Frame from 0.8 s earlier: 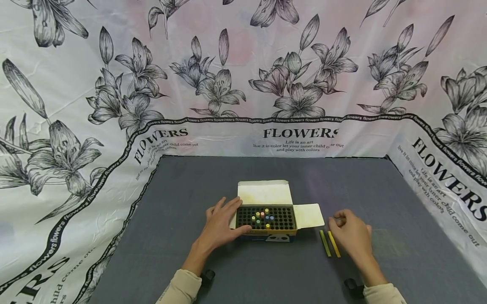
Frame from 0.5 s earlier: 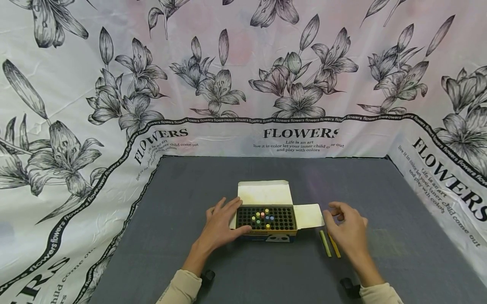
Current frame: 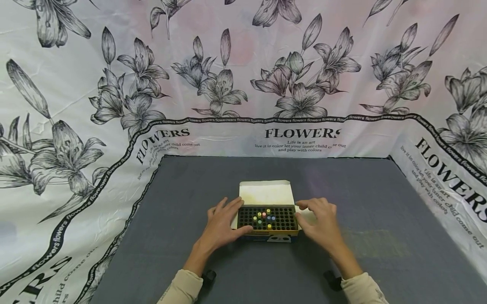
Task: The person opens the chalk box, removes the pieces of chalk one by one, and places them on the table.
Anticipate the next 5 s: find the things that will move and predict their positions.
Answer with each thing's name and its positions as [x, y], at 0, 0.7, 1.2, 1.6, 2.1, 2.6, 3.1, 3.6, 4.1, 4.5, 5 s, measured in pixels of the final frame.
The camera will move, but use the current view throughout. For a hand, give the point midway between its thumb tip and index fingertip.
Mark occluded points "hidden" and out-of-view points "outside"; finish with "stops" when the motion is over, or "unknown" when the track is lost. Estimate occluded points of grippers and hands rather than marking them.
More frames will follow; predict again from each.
light blue chalk: [273, 219] [274, 219] [274, 218] [274, 216] [275, 213] [291, 207] [329, 206] [342, 219] [344, 236] [345, 246] [344, 246]
right hand: [298, 210] [276, 219] [275, 217] [276, 215] [278, 210] [298, 201] [335, 196] [342, 208] [343, 225] [341, 232] [341, 230]

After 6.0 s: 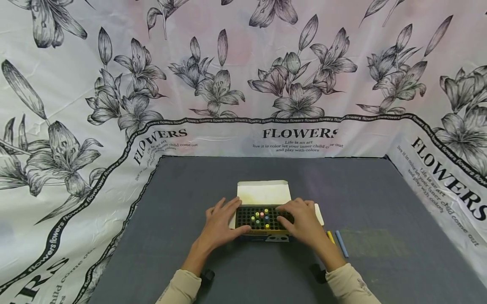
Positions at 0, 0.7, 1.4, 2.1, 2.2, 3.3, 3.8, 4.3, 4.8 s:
dark blue chalk: [266, 218] [267, 218] [266, 217] [268, 214] [269, 213] [332, 206] [350, 227] [348, 239] [348, 241]
right hand: [281, 213] [269, 218] [268, 218] [270, 213] [271, 212] [337, 195] [349, 214] [347, 228] [348, 230]

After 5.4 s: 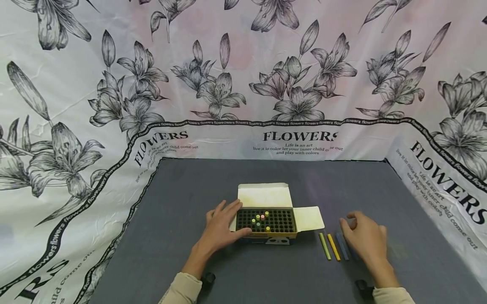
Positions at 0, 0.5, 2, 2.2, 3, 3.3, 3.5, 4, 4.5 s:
pale yellow chalk: [266, 214] [266, 214] [266, 214] [266, 213] [273, 208] [284, 207] [296, 207] [329, 211] [352, 227]
right hand: [345, 217] [304, 209] [270, 213] [269, 212] [278, 202] [289, 199] [300, 198] [333, 200] [350, 214]

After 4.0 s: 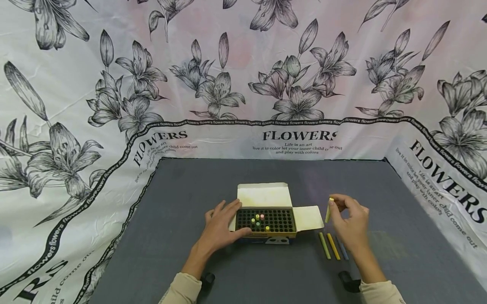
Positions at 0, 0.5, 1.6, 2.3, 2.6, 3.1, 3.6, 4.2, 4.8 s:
pale yellow chalk: [329, 210] [352, 226] [361, 249] stops
right hand: [332, 200] [349, 214] [356, 233] [332, 207] [304, 210] [280, 220] [271, 227] [269, 229] [269, 223]

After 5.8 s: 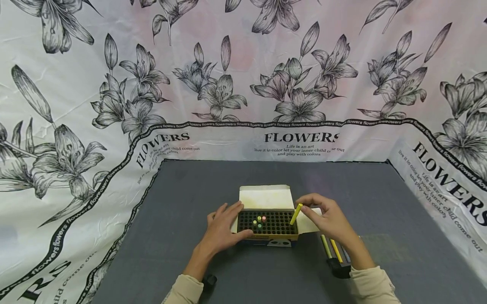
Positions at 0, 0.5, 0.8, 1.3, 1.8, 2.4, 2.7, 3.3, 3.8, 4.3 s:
bright yellow chalk: [296, 215] [326, 215] [344, 222] [374, 234] [378, 250] stops
right hand: [302, 206] [332, 207] [350, 212] [376, 221] [373, 233] [368, 236] [369, 236] [357, 212] [322, 213] [277, 219]

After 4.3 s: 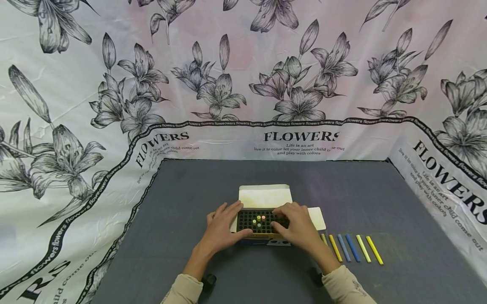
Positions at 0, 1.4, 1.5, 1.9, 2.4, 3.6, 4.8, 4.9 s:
pink chalk: [263, 218] [263, 214] [263, 213] [270, 210] [296, 209] [374, 227] [381, 252] [382, 252]
right hand: [277, 218] [264, 212] [265, 210] [273, 203] [299, 199] [373, 212] [375, 237] [375, 237]

